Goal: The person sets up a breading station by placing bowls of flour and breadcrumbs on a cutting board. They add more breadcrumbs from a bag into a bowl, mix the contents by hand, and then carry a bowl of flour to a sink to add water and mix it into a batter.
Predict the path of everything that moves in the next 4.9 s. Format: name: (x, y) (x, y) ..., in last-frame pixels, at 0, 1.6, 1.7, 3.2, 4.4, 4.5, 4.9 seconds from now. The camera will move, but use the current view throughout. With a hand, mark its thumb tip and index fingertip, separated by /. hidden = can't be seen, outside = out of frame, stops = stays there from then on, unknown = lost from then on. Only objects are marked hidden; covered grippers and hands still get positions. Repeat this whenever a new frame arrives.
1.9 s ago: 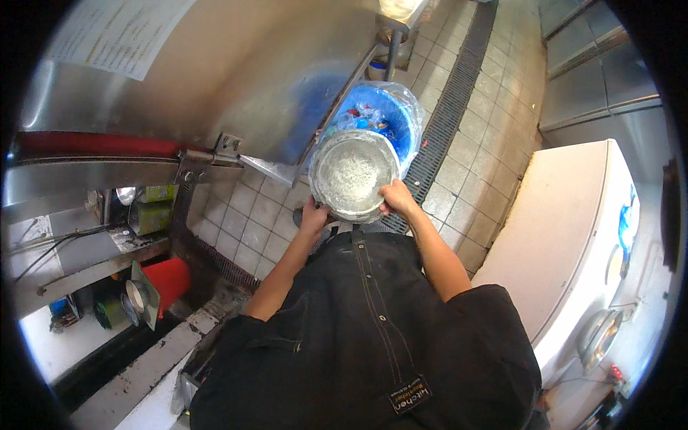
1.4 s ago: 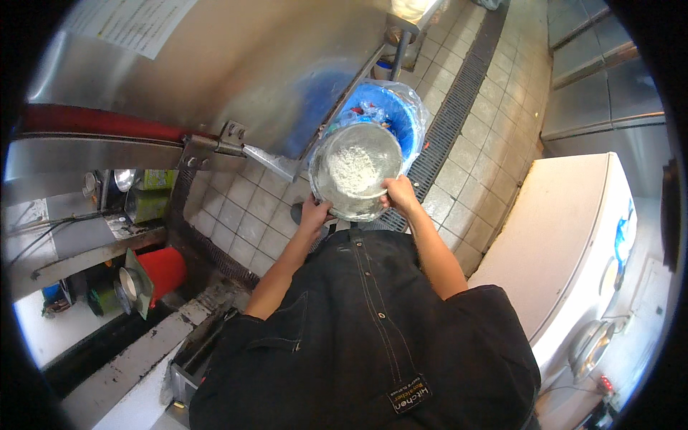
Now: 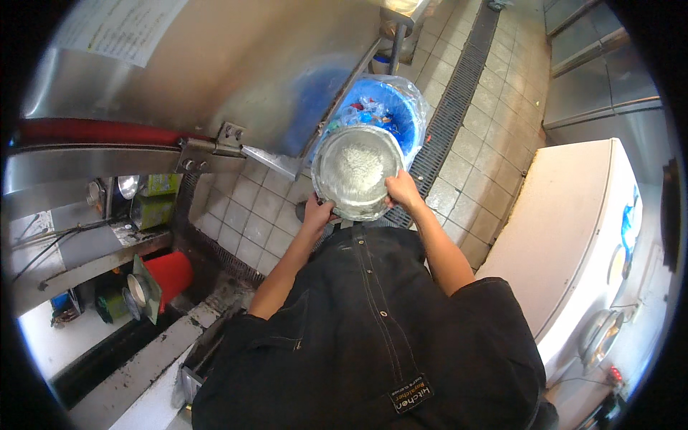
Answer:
right hand: (391, 178)/(386, 177) (389, 181)/(384, 178) (390, 180)/(384, 177) (395, 170)/(395, 155) (398, 167)/(397, 148) stops

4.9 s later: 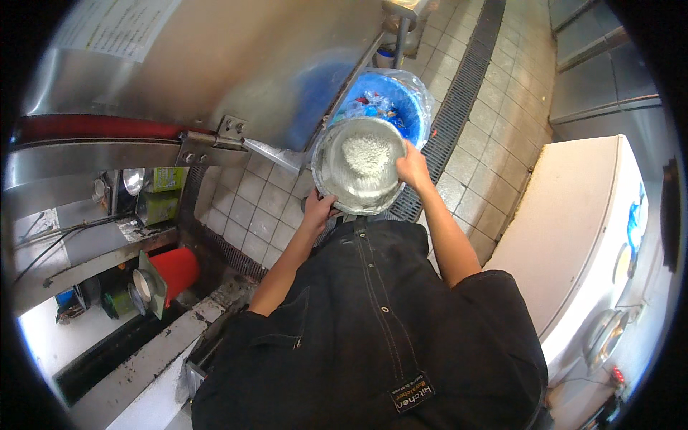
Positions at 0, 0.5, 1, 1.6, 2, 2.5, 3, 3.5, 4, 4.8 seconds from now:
round metal flour sieve: (368, 155) (359, 168) (364, 155) (357, 168) (357, 171) (362, 161) (370, 153) (375, 157) (382, 163) (378, 163)
right hand: (402, 159)/(398, 141) (398, 162)/(391, 142) (399, 151)/(394, 130) (393, 159)/(388, 142) (390, 162)/(385, 147) (396, 159)/(391, 139) (405, 153)/(402, 132) (406, 153)/(413, 142) (385, 162)/(383, 158) (381, 158)/(378, 152)

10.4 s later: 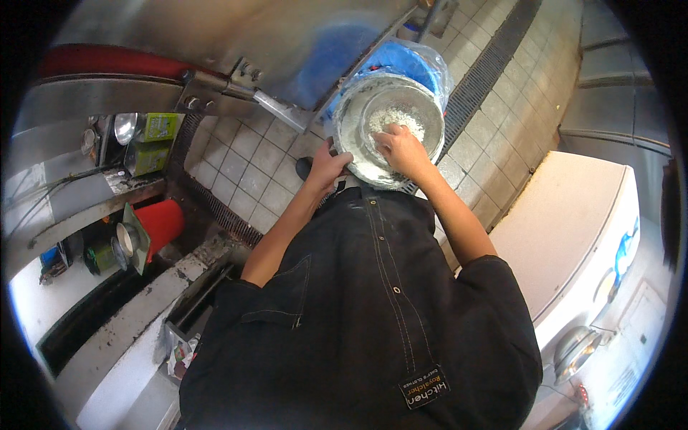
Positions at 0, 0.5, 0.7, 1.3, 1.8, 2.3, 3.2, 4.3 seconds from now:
round metal flour sieve: (399, 124) (397, 126) (399, 121) (401, 124) (399, 121) (397, 118) (405, 93) (397, 110)
large metal bowl of flour: (387, 130) (387, 130) (387, 127) (390, 129) (388, 125) (390, 123) (393, 109) (383, 120)
left hand: (351, 155)/(342, 138) (351, 155)/(341, 137) (352, 155)/(341, 137) (354, 156)/(344, 138) (355, 151)/(342, 134) (357, 150)/(347, 132) (357, 135)/(348, 119) (352, 146)/(344, 129)
right hand: (388, 144)/(381, 137) (403, 133)/(398, 125) (389, 146)/(385, 140) (393, 119)/(390, 114) (432, 122)/(448, 105) (434, 113)/(443, 101) (440, 86)/(439, 66) (432, 99)/(429, 79)

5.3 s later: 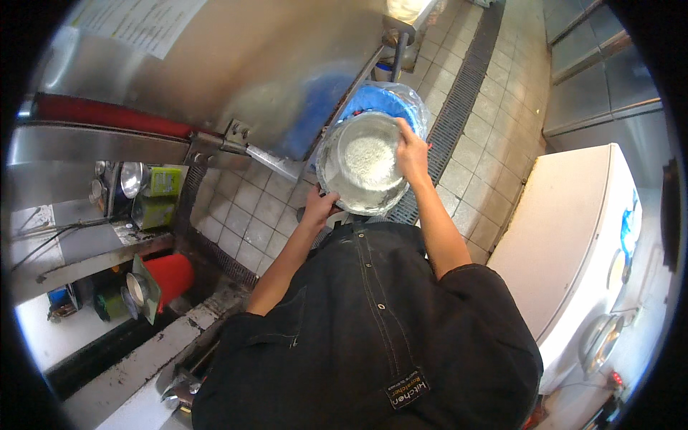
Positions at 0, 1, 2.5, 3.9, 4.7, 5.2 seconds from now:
round metal flour sieve: (373, 152) (377, 134) (374, 155) (373, 151) stops
right hand: (396, 140)/(389, 124) (411, 108)/(401, 86) (399, 137)/(389, 118) (397, 136)/(388, 119) (396, 133)/(391, 119) (388, 173)/(386, 165)

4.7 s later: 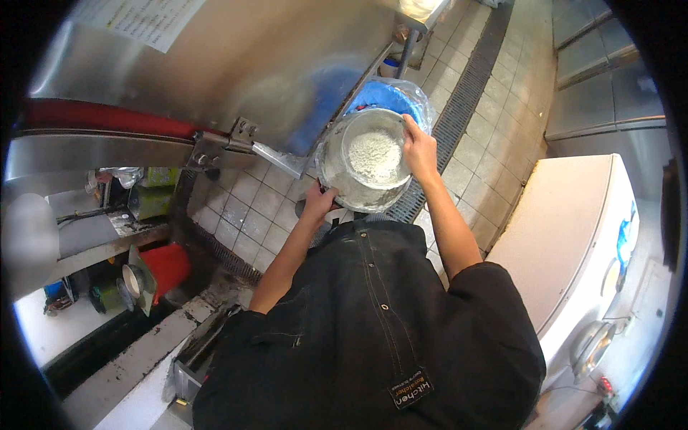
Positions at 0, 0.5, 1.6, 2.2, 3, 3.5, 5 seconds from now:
round metal flour sieve: (377, 149) (375, 148) (377, 157) (376, 153) (378, 147) (370, 159) (427, 144)
large metal bowl of flour: (364, 164) (369, 161) (371, 160) (369, 160) (365, 162) (363, 162) (340, 184)
left hand: (338, 188)/(332, 173) (344, 186)/(337, 173) (345, 185)/(338, 173) (344, 185)/(337, 173) (340, 188)/(333, 176) (339, 188)/(333, 176) (322, 217)/(315, 205)
right hand: (404, 134)/(400, 119) (395, 174)/(392, 164) (412, 164)/(410, 149) (412, 159)/(408, 143) (411, 154)/(407, 141) (409, 152)/(403, 139) (454, 153)/(456, 141)

